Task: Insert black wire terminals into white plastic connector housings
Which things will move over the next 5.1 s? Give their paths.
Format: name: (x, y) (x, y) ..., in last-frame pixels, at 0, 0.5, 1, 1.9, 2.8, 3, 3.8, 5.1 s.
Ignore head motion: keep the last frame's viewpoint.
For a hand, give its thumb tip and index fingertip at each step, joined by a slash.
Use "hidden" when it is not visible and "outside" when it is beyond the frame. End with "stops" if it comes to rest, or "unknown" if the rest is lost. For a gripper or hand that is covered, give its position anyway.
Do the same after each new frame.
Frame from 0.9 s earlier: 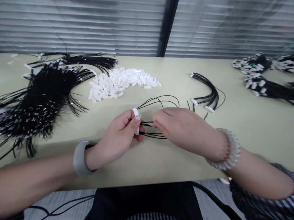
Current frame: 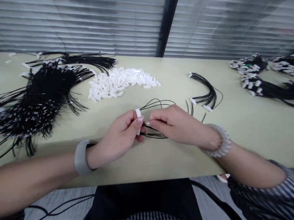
black wire harness with white connectors: (147, 124) (149, 121) (152, 125) (153, 130) (153, 130) (151, 124) (146, 116) (149, 121)
left hand: (144, 118)/(141, 127) (142, 114)/(140, 124) (146, 118)/(142, 128) (148, 128)/(144, 136) (149, 127)/(147, 134) (145, 119)/(144, 127) (135, 111)/(135, 119) (144, 116)/(142, 125)
right hand: (150, 121)/(161, 129) (197, 89)/(201, 95) (201, 81)/(224, 24) (158, 116)/(157, 112) (155, 118)/(156, 118) (161, 99)/(162, 96) (162, 123)/(158, 127) (171, 107)/(160, 97)

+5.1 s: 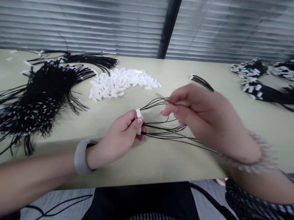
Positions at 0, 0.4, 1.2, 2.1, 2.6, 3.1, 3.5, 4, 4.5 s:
black wire harness with white connectors: (150, 123) (153, 127) (153, 130) (147, 116) (146, 113) (146, 115) (153, 126) stops
left hand: (145, 117)/(143, 127) (147, 121)/(145, 131) (149, 125)/(146, 134) (138, 111)/(138, 121) (134, 108)/(134, 118) (138, 110)/(137, 120) (146, 122)/(145, 130) (148, 125)/(146, 134) (148, 124)/(146, 133)
right hand: (173, 110)/(163, 98) (164, 111)/(164, 118) (159, 115)/(158, 122) (182, 104)/(179, 95) (177, 106)/(178, 96) (233, 64)/(228, 46) (165, 114)/(164, 116) (164, 116)/(166, 124) (166, 115)/(163, 121)

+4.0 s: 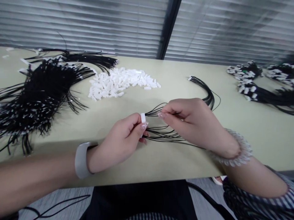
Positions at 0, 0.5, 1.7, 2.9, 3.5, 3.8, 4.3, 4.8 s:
black wire harness with white connectors: (153, 128) (153, 127) (147, 116) (148, 117) (149, 122) (148, 122) (148, 124) (148, 126)
left hand: (148, 124)/(146, 133) (148, 123)/(146, 132) (136, 111)/(137, 120) (140, 110)/(140, 120) (142, 114)/(141, 125) (142, 113)/(142, 125) (142, 114)/(140, 128) (144, 115)/(140, 130)

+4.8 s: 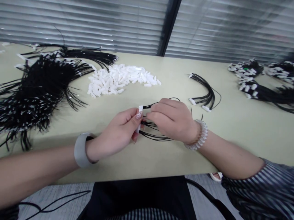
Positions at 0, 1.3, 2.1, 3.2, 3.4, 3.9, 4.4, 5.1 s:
black wire harness with white connectors: (148, 123) (143, 109) (149, 118) (148, 118) (145, 110) (143, 108) (143, 107) (146, 114)
left hand: (143, 112)/(140, 127) (134, 104)/(135, 116) (141, 109)/(141, 121) (141, 111)/(141, 121) (134, 103)/(136, 112) (132, 102)/(135, 111) (134, 101)/(135, 110) (138, 106)/(139, 116)
right hand: (150, 117)/(152, 120) (180, 105)/(179, 111) (163, 109)/(155, 107) (158, 107)/(155, 108) (180, 91)/(181, 99) (157, 119)/(159, 124) (163, 113)/(164, 117) (162, 115)/(157, 110)

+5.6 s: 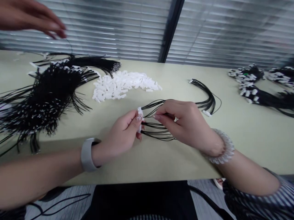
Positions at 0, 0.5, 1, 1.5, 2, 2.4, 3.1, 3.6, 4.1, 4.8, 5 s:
black wire harness with white connectors: (150, 123) (151, 124) (150, 125) (146, 112) (145, 112) (145, 112) (143, 109) (149, 121) (151, 124) stops
left hand: (143, 114)/(144, 124) (144, 115)/(143, 126) (144, 118)/(143, 128) (133, 106)/(137, 117) (133, 107)/(135, 116) (134, 107)/(136, 116) (132, 105)/(134, 115) (142, 112)/(143, 123) (145, 116)/(143, 127) stops
right hand: (158, 117)/(156, 119) (159, 119)/(157, 121) (154, 117)/(156, 125) (160, 126)/(167, 126) (157, 127)/(165, 126) (162, 122)/(168, 125) unknown

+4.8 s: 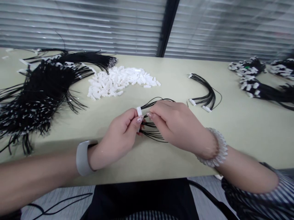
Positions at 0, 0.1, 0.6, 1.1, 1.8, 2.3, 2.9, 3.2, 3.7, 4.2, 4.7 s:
black wire harness with white connectors: (148, 123) (148, 123) (137, 105) (139, 111) (145, 119) (146, 119) (145, 121) (144, 120) (137, 105) (144, 116) (146, 120)
left hand: (142, 116)/(140, 127) (143, 114)/(141, 125) (124, 99)/(127, 107) (131, 102)/(133, 113) (136, 109)/(140, 119) (136, 110)/(140, 119) (140, 110)/(138, 123) (139, 111)/(138, 123) (125, 101)/(128, 110) (137, 107)/(139, 118) (137, 111)/(141, 120)
right hand: (153, 114)/(153, 119) (150, 112)/(150, 119) (170, 118)/(171, 120) (198, 85)/(196, 41) (162, 109)/(159, 114) (160, 107)/(159, 112) (149, 115)/(149, 120) (151, 113)/(148, 113) (174, 106)/(175, 109) (166, 106)/(158, 98) (161, 114)/(158, 119)

